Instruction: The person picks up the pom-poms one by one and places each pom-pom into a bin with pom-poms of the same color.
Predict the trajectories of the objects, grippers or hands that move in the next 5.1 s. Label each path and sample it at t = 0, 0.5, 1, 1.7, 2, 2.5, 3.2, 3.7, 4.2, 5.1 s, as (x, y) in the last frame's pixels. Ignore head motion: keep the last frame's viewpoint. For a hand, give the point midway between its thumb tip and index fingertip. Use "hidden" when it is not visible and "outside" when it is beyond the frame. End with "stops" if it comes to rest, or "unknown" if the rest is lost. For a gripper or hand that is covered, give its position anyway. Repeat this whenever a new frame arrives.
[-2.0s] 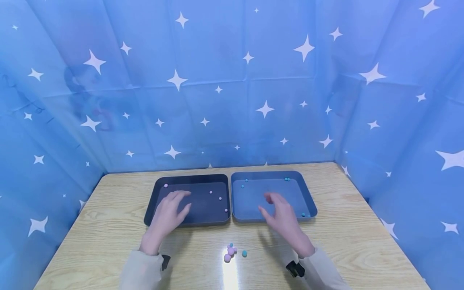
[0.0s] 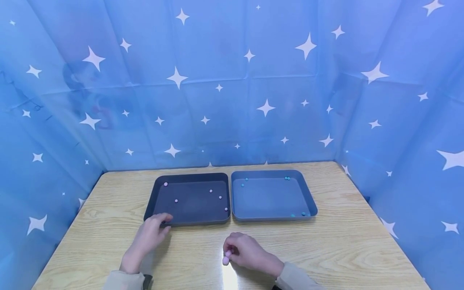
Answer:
medium pink pom-pom: (228, 254) (234, 248) (235, 239) (234, 228) (231, 222) (223, 213) (214, 203) (209, 197) (205, 192) (198, 189)
right hand: (232, 256) (235, 253) (238, 242) (237, 230) (233, 224) (226, 215) (217, 204) (212, 197) (209, 191) (202, 187)

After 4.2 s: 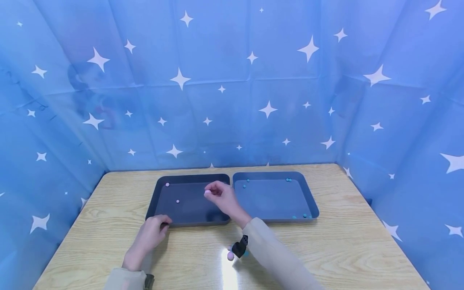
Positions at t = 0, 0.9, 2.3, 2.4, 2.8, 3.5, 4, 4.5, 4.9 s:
medium pink pom-pom: (207, 193) (200, 189) (173, 219) stops
right hand: (211, 192) (204, 187) (209, 185) (210, 186) (214, 185) (219, 195) (223, 205) (227, 220) (227, 237)

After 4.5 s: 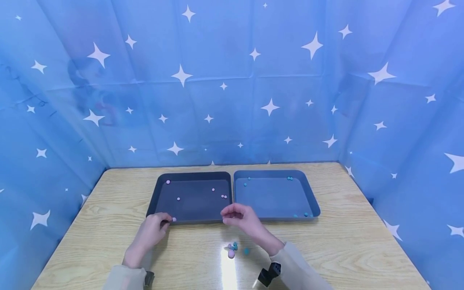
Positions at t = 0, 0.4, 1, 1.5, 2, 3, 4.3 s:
large pink pom-pom: (231, 254) (231, 254) (231, 254) (231, 253) (230, 252) (227, 233) (215, 205)
right hand: (228, 218) (228, 235) (228, 248) (231, 253) (232, 252) (231, 234) (219, 205)

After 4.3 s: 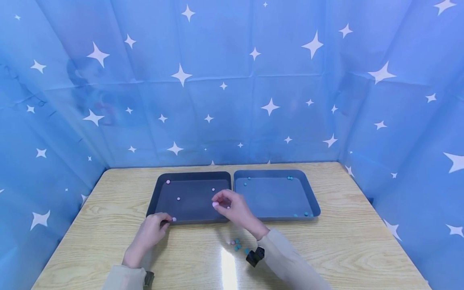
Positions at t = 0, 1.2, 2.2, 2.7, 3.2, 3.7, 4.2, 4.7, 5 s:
large pink pom-pom: (215, 205) (207, 193) (201, 191) (201, 194) (182, 214) stops
right hand: (219, 205) (211, 191) (206, 188) (207, 189) (211, 191) (216, 197) (221, 207) (224, 216) (227, 224)

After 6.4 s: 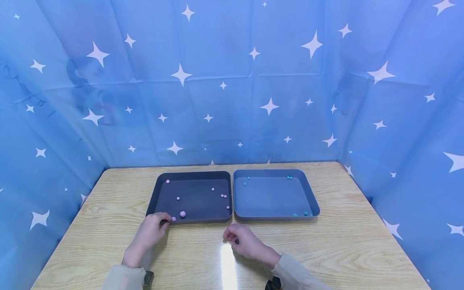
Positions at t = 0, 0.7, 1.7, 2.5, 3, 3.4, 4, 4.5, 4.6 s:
small pink pom-pom: hidden hidden hidden (210, 201) (206, 190) (203, 183) (204, 179) (193, 202) (193, 202)
right hand: (235, 242) (236, 242) (227, 230) (214, 201) (210, 190) (208, 183) (208, 177) stops

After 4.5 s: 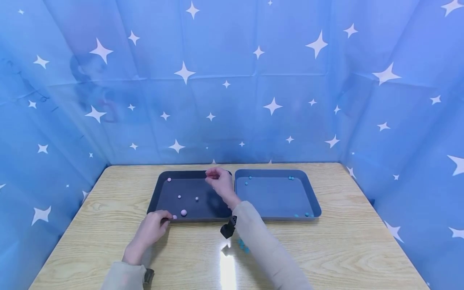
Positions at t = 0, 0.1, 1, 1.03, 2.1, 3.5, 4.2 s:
left hand: (176, 221) (176, 221) (200, 218) (201, 218) (231, 230) (251, 244) (249, 242)
right hand: (212, 176) (213, 176) (234, 186) (235, 187) (269, 202) (296, 215) (298, 216)

